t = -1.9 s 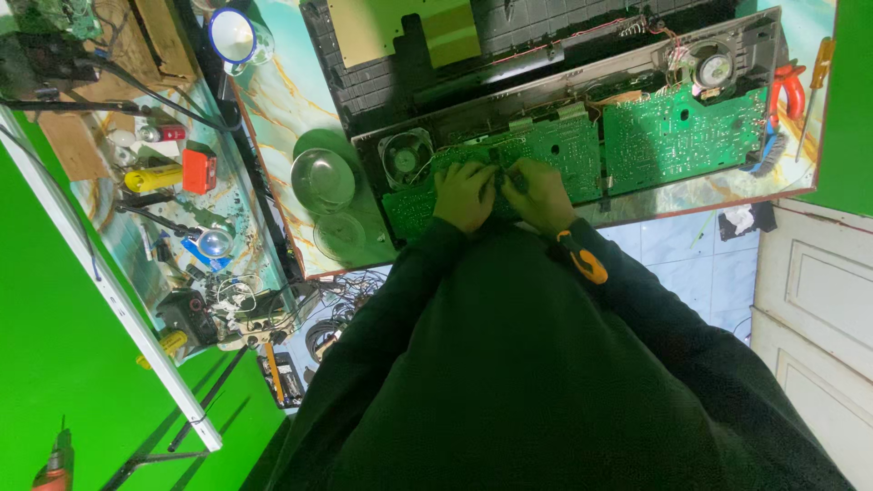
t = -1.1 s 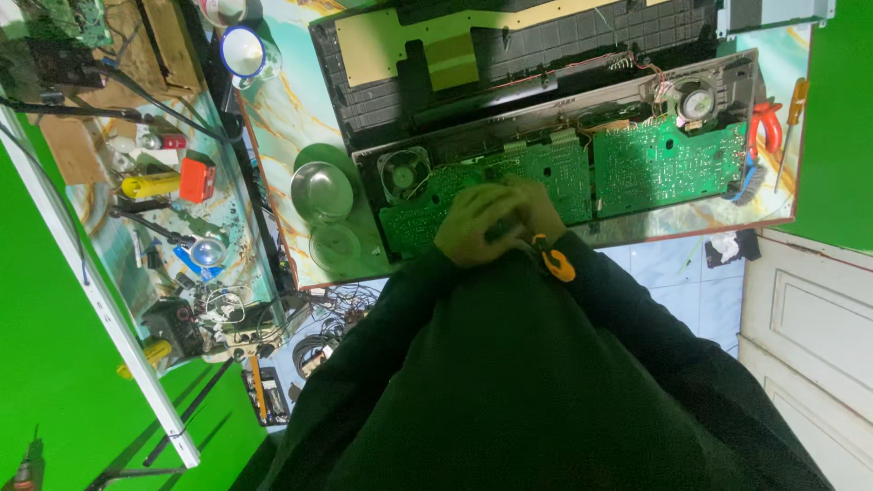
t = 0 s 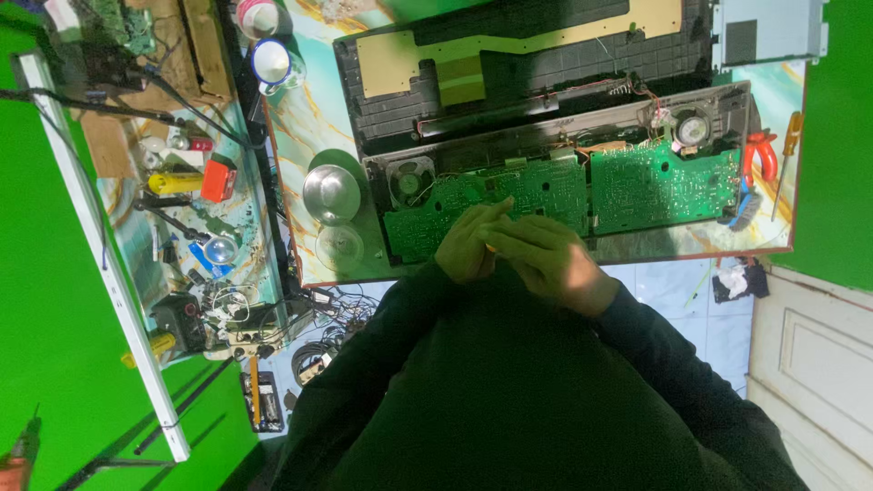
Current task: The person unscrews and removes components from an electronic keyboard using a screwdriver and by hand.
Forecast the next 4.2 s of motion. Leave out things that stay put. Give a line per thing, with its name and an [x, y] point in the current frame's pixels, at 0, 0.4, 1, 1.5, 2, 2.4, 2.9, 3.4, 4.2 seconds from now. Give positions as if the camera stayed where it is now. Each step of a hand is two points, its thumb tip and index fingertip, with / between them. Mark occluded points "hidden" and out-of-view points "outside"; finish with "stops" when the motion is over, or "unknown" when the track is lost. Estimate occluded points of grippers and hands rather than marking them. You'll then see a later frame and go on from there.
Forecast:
orange and black screwdriver: [491, 247] [501, 241] [506, 248] [507, 247] [508, 236] [511, 237] [505, 233] [510, 239] [518, 244]
left hand: [504, 235]/[509, 201] [508, 245]/[508, 215] [505, 243]/[514, 223] [509, 237]/[509, 218] [513, 234]/[510, 206] [511, 226]/[514, 211] [505, 228]/[510, 212] [510, 228]/[521, 209] [516, 242]/[519, 228]
right hand: [500, 253]/[483, 233] [508, 267]/[509, 228] [511, 255]/[507, 237] [510, 253]/[498, 234] [509, 250]/[504, 224] [522, 243]/[502, 228] [518, 248]/[498, 225] [520, 244]/[504, 234] [524, 262]/[504, 229]

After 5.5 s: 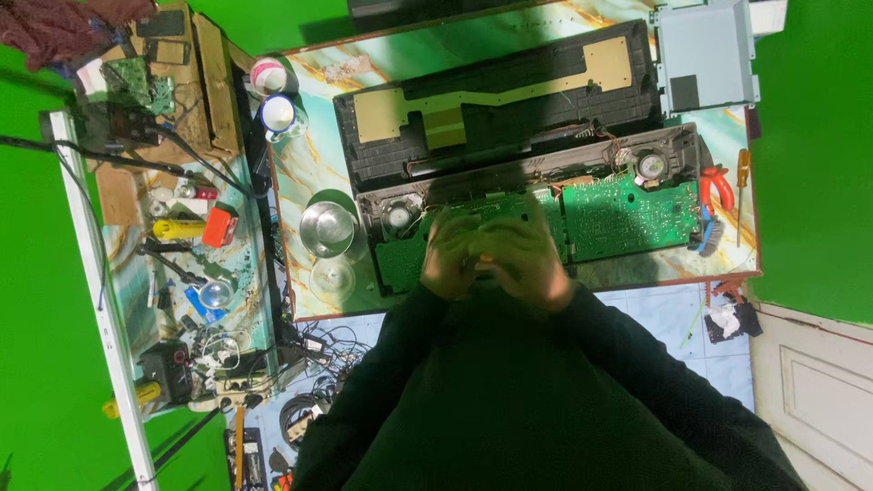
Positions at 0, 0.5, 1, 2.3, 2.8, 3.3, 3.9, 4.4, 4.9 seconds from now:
orange and black screwdriver: [484, 259] [491, 255] [486, 252] [431, 287] [343, 327] [312, 302] [288, 251] [305, 211] [297, 211]
left hand: [480, 249]/[489, 243] [490, 243]/[493, 236] [480, 246]/[487, 236] [441, 298]/[442, 298] [349, 330]/[354, 328] [315, 311]/[318, 304] [290, 259]/[293, 250] [305, 221]/[315, 217] [297, 216]/[303, 213]
right hand: [481, 263]/[475, 249] [492, 260]/[472, 241] [488, 259]/[472, 238] [471, 278]/[468, 278] [357, 324]/[353, 314] [302, 320]/[297, 305] [293, 266]/[292, 256] [301, 234]/[304, 224] [320, 229]/[324, 232]

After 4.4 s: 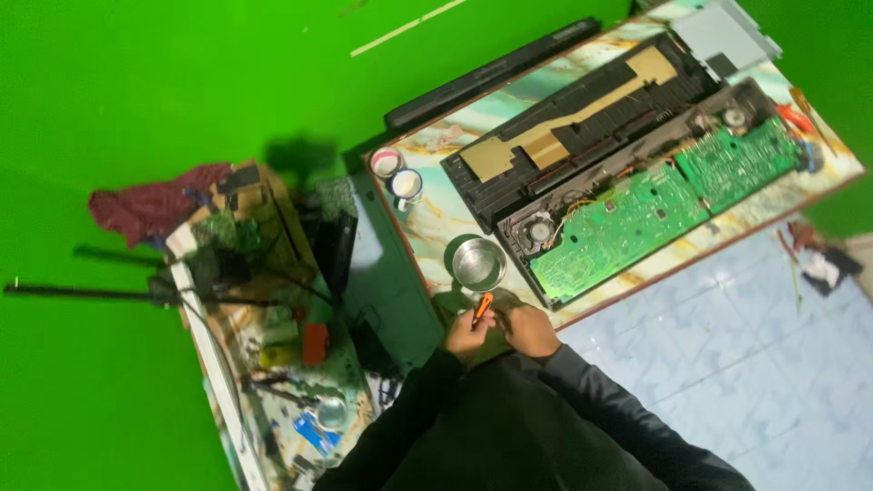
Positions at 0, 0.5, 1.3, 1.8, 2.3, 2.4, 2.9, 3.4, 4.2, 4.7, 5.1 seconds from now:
orange and black screwdriver: [482, 308] [472, 312] [474, 312] [474, 308] [506, 329] [518, 334] [571, 345] [602, 360] [632, 306] [702, 262] [724, 221]
left hand: [487, 316]/[491, 311] [476, 315]/[476, 313] [477, 319]/[472, 321] [475, 315]/[477, 308] [500, 315]/[505, 310] [516, 319]/[524, 320] [576, 333]/[579, 334] [580, 322]/[580, 316] [531, 263]/[532, 266] [557, 244]/[558, 241] [563, 240]/[565, 235]
right hand: [501, 321]/[498, 312] [494, 325]/[496, 327] [482, 322]/[489, 313] [489, 316]/[488, 303] [526, 319]/[519, 310] [539, 326]/[535, 317] [625, 360]/[612, 336] [612, 371]/[622, 351] [578, 297]/[578, 296] [602, 256]/[594, 247] [615, 224]/[612, 217]

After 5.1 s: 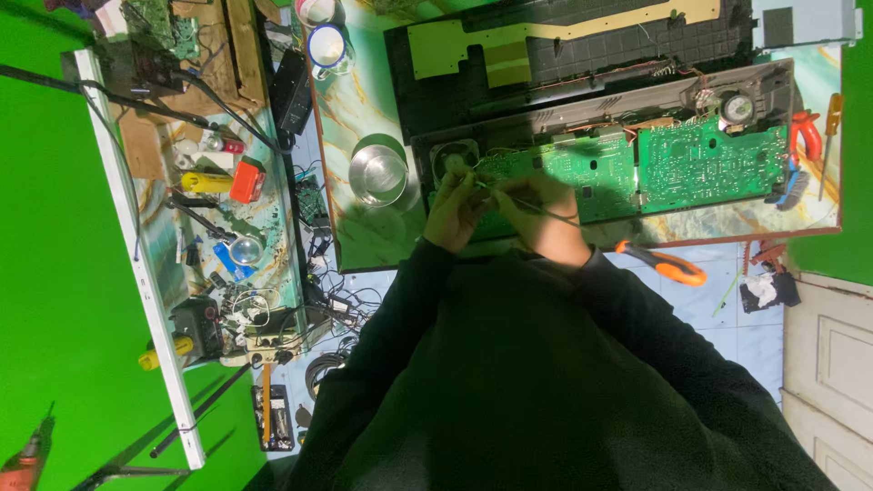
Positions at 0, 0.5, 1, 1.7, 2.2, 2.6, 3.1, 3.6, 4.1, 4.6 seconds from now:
orange and black screwdriver: [621, 247] [626, 248] [632, 236] [624, 235] [625, 236] [626, 235] [616, 226] [588, 228] [586, 230] [581, 227]
left hand: [465, 181]/[470, 175] [471, 183]/[477, 180] [477, 182]/[483, 181] [481, 181]/[495, 179] [483, 179]/[497, 173] [467, 159]/[500, 165] [480, 173]/[479, 166] [492, 178]/[485, 168] [496, 186]/[488, 176] [496, 186]/[490, 180]
right hand: [499, 198]/[501, 187] [500, 192]/[501, 183] [507, 193]/[507, 188] [506, 188]/[507, 187] [507, 186]/[508, 182] [511, 185]/[511, 180] [522, 179]/[523, 174] [515, 186]/[519, 183] stops

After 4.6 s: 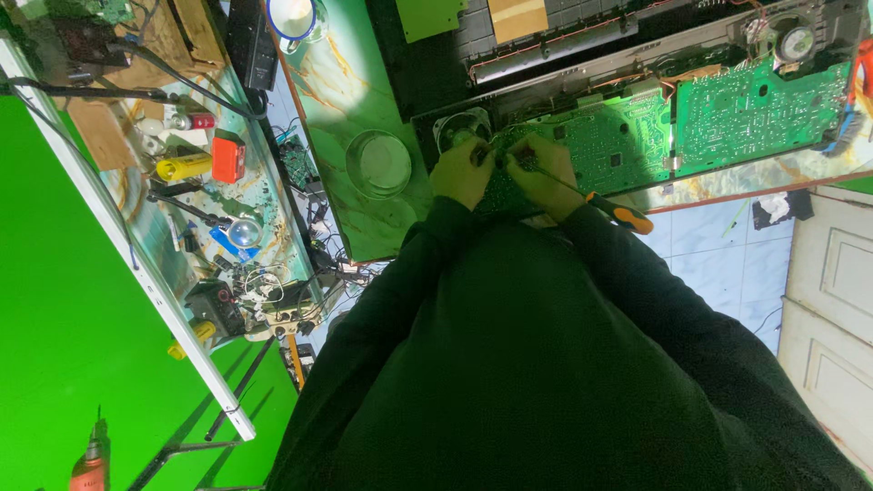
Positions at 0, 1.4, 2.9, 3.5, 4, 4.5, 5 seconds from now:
orange and black screwdriver: [591, 199] [545, 232] [494, 230] [498, 224] [501, 213] [509, 205] [499, 203]
left hand: [493, 155]/[486, 148] [552, 239]/[546, 218] [491, 231]/[507, 202] [506, 207]/[514, 179] [500, 206]/[514, 171] [502, 205]/[513, 181] [506, 197]/[509, 169]
right hand: [509, 160]/[513, 153] [496, 187]/[498, 158] [521, 247]/[495, 237] [513, 241]/[501, 224] [516, 228]/[503, 208] [514, 233]/[507, 191] [503, 234]/[491, 196]

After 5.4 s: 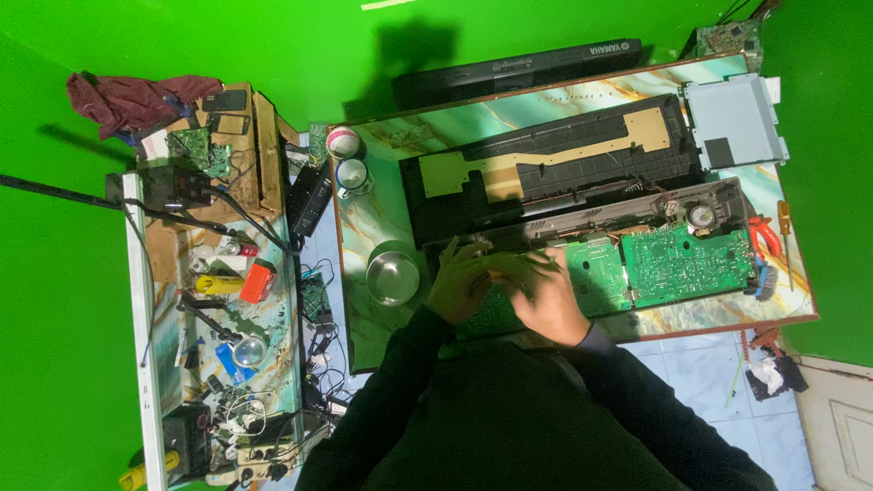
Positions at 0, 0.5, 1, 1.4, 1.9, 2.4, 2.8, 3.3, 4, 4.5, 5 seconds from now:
orange and black screwdriver: [495, 276] [503, 273] [492, 278] [504, 265] [500, 264] [509, 256] [502, 260] [501, 258] [462, 270] [441, 314] [377, 334]
left hand: [488, 282]/[503, 262] [498, 281]/[509, 272] [493, 282]/[498, 262] [501, 273]/[507, 254] [502, 272]/[510, 255] [499, 267]/[509, 263] [498, 266]/[506, 255] [498, 271]/[505, 260] [478, 271]/[484, 263] [450, 324]/[446, 322] [382, 340]/[383, 337]
right hand: [509, 279]/[496, 262] [517, 283]/[508, 263] [499, 284]/[492, 271] [514, 272]/[509, 252] [519, 273]/[506, 260] [516, 263]/[516, 241] [512, 262]/[501, 247] [516, 265]/[509, 253] [531, 272]/[529, 278] [477, 312]/[479, 307] [395, 332]/[395, 325]

